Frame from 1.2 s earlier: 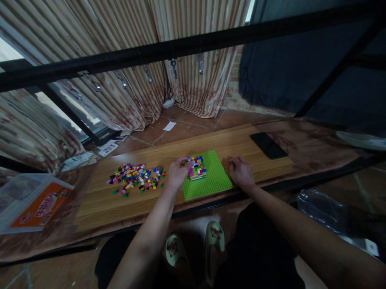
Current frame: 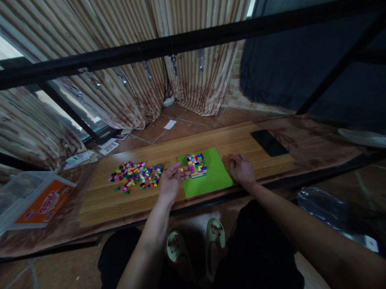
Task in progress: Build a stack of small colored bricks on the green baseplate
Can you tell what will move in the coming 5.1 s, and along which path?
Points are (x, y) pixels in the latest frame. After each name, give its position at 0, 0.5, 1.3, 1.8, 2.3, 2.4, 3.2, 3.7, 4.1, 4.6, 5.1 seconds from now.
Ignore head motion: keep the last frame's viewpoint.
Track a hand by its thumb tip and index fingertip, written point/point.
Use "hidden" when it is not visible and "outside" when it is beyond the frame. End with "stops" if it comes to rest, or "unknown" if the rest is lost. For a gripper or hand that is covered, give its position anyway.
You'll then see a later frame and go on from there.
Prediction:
small purple brick: (182, 169) (188, 164) (188, 163) (188, 159) (189, 159) (188, 159) (137, 187) hidden hidden hidden hidden
small yellow brick: hidden hidden hidden hidden hidden hidden hidden (145, 185) (148, 182) (189, 162) (191, 161)
left hand: (183, 169)/(183, 166) (189, 166)/(189, 164) (189, 164)/(190, 162) (189, 160)/(188, 159) (190, 161)/(189, 159) (189, 161)/(188, 159) (143, 190)/(140, 186) (146, 188)/(146, 184) (148, 184)/(149, 181) (185, 165)/(190, 160) (190, 164)/(194, 159)

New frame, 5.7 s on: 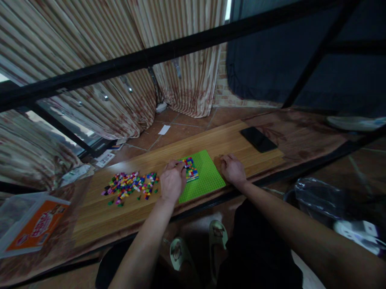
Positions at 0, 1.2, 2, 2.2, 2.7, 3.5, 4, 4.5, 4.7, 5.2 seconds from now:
left hand: (183, 170)/(185, 165) (186, 168)/(189, 167) (185, 170)/(187, 166) (184, 169)/(185, 164) (183, 179)/(177, 168) (184, 180)/(180, 167) (185, 180)/(180, 168) (184, 181)/(181, 169) (175, 186)/(174, 174) (160, 205)/(161, 195)
right hand: (223, 161)/(220, 160) (224, 161)/(220, 160) (223, 161)/(220, 160) (223, 162)/(220, 161) (201, 169)/(199, 163) (185, 175)/(183, 168) (186, 172)/(184, 168) (186, 173)/(184, 170) (192, 177)/(189, 173) (202, 201)/(197, 199)

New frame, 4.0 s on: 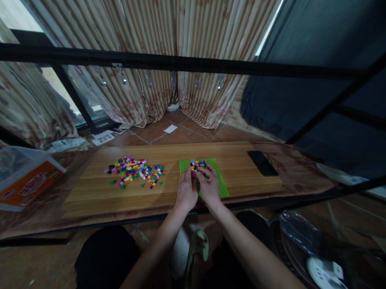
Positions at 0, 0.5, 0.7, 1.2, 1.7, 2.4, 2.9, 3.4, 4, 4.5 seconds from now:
small orange brick: hidden hidden hidden hidden hidden hidden hidden hidden (128, 170) (161, 176)
left hand: (195, 180)/(192, 167) (193, 181)/(193, 168) (183, 183)/(184, 171) (165, 197)/(167, 188) (158, 199)/(161, 193) unknown
right hand: (199, 172)/(197, 169) (198, 173)/(196, 170) (204, 178)/(201, 175) (207, 204)/(202, 201) (201, 206)/(196, 204) (152, 187)/(148, 187) (126, 182)/(125, 179) (131, 178)/(130, 180) (127, 174)/(128, 171) (161, 177)/(164, 176)

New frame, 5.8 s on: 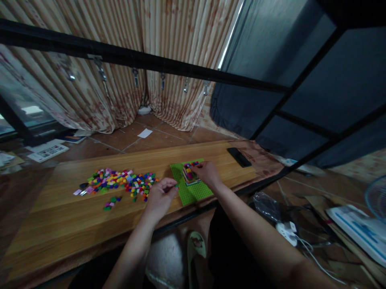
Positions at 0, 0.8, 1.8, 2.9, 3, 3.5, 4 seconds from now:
small green brick: hidden hidden (182, 185) (187, 186) (188, 185) (194, 166) (193, 167)
left hand: (178, 188)/(178, 185) (175, 189)/(176, 187) (186, 191)/(185, 183) (187, 194)/(186, 188) (187, 195)/(186, 190) (183, 192)/(180, 187) (182, 194)/(181, 189)
right hand: (191, 167)/(193, 171) (190, 169)/(193, 172) (185, 189)/(183, 186) (186, 190)/(187, 193) (191, 185)/(190, 189) (196, 166)/(193, 168) (195, 170)/(190, 167)

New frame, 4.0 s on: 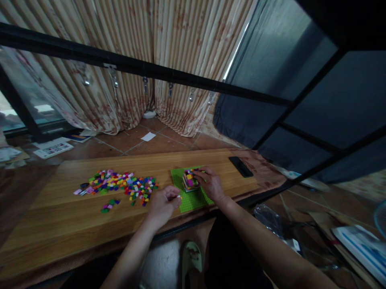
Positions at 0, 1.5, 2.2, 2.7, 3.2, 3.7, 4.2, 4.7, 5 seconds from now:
left hand: (182, 200)/(180, 195) (180, 201)/(181, 197) (180, 201)/(181, 198) (180, 202)/(181, 198) (179, 201)/(181, 197) (180, 202)/(181, 198) (182, 198)/(180, 194) (189, 196)/(185, 192) (189, 198)/(187, 193)
right hand: (195, 176)/(191, 173) (201, 171)/(200, 169) (193, 171)/(194, 168) (194, 171)/(195, 169) (196, 172)/(195, 170) (194, 172)/(194, 171) (198, 172)/(197, 172) (191, 200)/(188, 192) (189, 201)/(185, 196)

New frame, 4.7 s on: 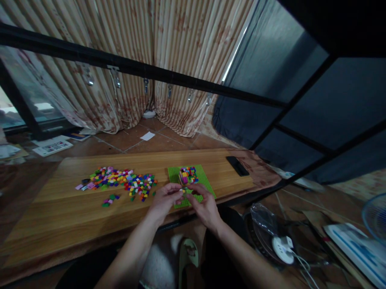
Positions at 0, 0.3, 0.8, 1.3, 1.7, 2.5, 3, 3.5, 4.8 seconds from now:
small yellow brick: (183, 191) (186, 192) (188, 195) (196, 176) (194, 173) (192, 172) hidden hidden hidden
right hand: (188, 195)/(186, 188) (186, 196)/(182, 192) (188, 198)/(186, 197) (197, 175)/(195, 177) (195, 172)/(192, 174) (193, 172)/(190, 175) (197, 171)/(196, 170) (193, 170)/(193, 170) (191, 170)/(191, 171)

